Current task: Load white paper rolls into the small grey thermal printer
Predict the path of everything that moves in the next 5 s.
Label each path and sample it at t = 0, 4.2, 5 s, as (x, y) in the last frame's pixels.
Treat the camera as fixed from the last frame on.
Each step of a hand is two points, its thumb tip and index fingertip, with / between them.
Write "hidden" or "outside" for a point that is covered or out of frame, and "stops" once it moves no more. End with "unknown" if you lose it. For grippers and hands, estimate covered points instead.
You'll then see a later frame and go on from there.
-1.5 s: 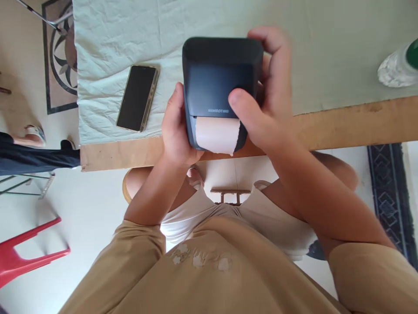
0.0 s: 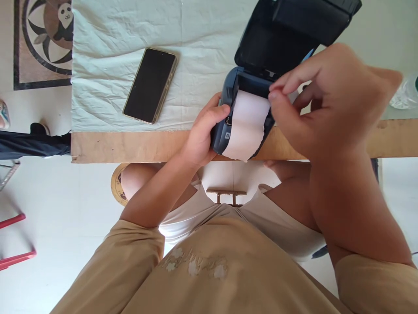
small grey thermal printer: (247, 109) (245, 118) (239, 115)
white paper roll with wide black core: (250, 112) (322, 78) (322, 78)
white paper roll with narrow core: hidden (271, 100) (238, 123)
left hand: (231, 98)/(237, 101) (243, 112)/(236, 106) (223, 101)/(228, 107)
right hand: (274, 94)/(282, 103) (245, 125)/(269, 102) (247, 135)/(248, 144)

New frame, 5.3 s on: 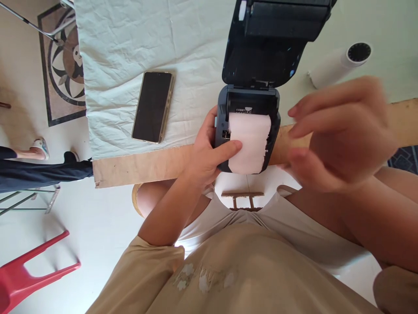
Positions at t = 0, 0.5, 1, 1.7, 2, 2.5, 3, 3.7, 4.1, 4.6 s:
small grey thermal printer: (249, 124) (254, 123) (256, 131) (256, 129) (255, 131) (256, 126) (258, 131) (253, 124) (254, 126) (252, 124)
white paper roll with narrow core: (250, 131) (253, 145) (251, 166) (252, 161) (250, 162) (258, 128) (266, 133) (255, 125) (259, 127) (257, 123)
right hand: (284, 152)/(274, 138) (267, 137)/(269, 111) (262, 148)/(267, 98) (262, 145)/(271, 92) (258, 159)/(264, 99) (293, 129)/(305, 94) (267, 134)/(260, 120) (259, 123)/(249, 113) (260, 127)/(252, 112) (262, 127)/(261, 123)

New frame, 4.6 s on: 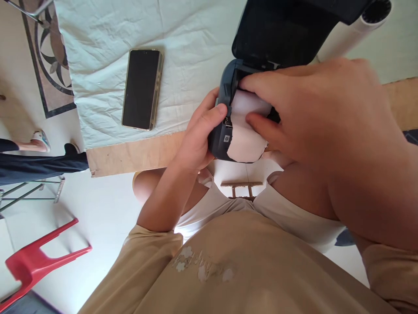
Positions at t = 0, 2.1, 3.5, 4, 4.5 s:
small grey thermal printer: (243, 105) (227, 102) (230, 100) (234, 103) (234, 108)
white paper roll with narrow core: (251, 106) (281, 46) (280, 55) stops
left hand: (228, 91)/(238, 98) (188, 90)/(210, 94) (179, 85)/(210, 89) (197, 77)/(222, 92) (211, 85)/(224, 98)
right hand: (257, 110)/(257, 107) (275, 74)/(268, 36) unknown

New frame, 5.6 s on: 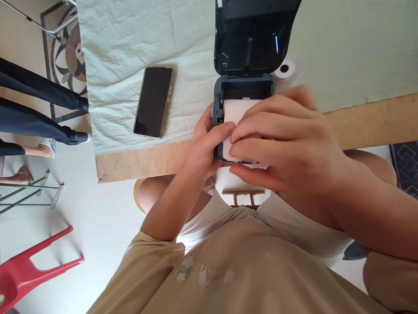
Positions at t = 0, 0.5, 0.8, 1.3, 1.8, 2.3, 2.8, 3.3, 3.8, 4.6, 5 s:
small grey thermal printer: (243, 112) (249, 114) (248, 119) (249, 120) (245, 115) (229, 111) (248, 122) (258, 124) (248, 114) (253, 117) (252, 117)
white paper roll with wide black core: (242, 113) (249, 120) (244, 152) (245, 153) (247, 146) (229, 138) (248, 153) (255, 156) (251, 115) (263, 118) (262, 120)
left hand: (237, 109)/(232, 116) (248, 119)/(234, 111) (242, 112)/(235, 111) (244, 117)/(236, 115) unknown
right hand: (234, 151)/(248, 157) (317, 50)/(277, 27) (246, 123)/(240, 86) (248, 133)/(239, 80) (247, 122)/(234, 77) (230, 114)/(223, 74) (253, 140)/(241, 91) (262, 151)/(274, 100) (339, 74)/(329, 40) (264, 117)/(259, 113) (262, 128)/(250, 107)

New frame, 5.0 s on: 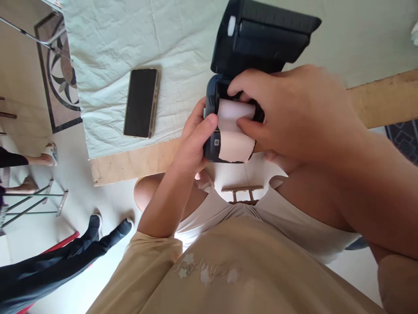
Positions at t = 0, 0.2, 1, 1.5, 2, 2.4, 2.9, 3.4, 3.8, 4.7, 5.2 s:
small grey thermal printer: (234, 112) (228, 112) (221, 110) (220, 111) (222, 111) (221, 111) (221, 111) (223, 113) (225, 115) (221, 112) (227, 114)
white paper roll with wide black core: (236, 113) (262, 92) (337, 31) (335, 20) stops
white paper roll with narrow core: (257, 67) (257, 67) (257, 67) (258, 63) (278, 59) (271, 74) (285, 67) (254, 80) (226, 92) (213, 118) (221, 119)
left hand: (201, 71)/(220, 78) (188, 85)/(216, 92) (181, 87)/(210, 102) (178, 93)/(208, 100) (190, 104)/(207, 102) (188, 100)/(208, 101) (183, 95)/(209, 103) (201, 100)/(214, 103) (207, 103)/(217, 100) (201, 103)/(209, 106) (223, 119)/(212, 102)

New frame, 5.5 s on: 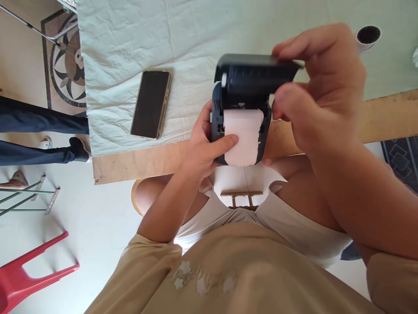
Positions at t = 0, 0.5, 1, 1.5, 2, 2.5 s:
white paper roll with narrow core: (243, 125) (239, 141) (238, 150) (241, 148) (242, 150) (239, 151)
left hand: (240, 135)/(226, 105) (247, 121)/(224, 108) (235, 105)/(227, 111) (236, 106)/(229, 109) (240, 112)/(231, 102) (239, 113)/(228, 105)
right hand: (268, 91)/(269, 72) (255, 127)/(252, 115) (244, 138)/(239, 85) (251, 134)/(244, 82) (249, 136)/(241, 91) (238, 134)/(240, 92)

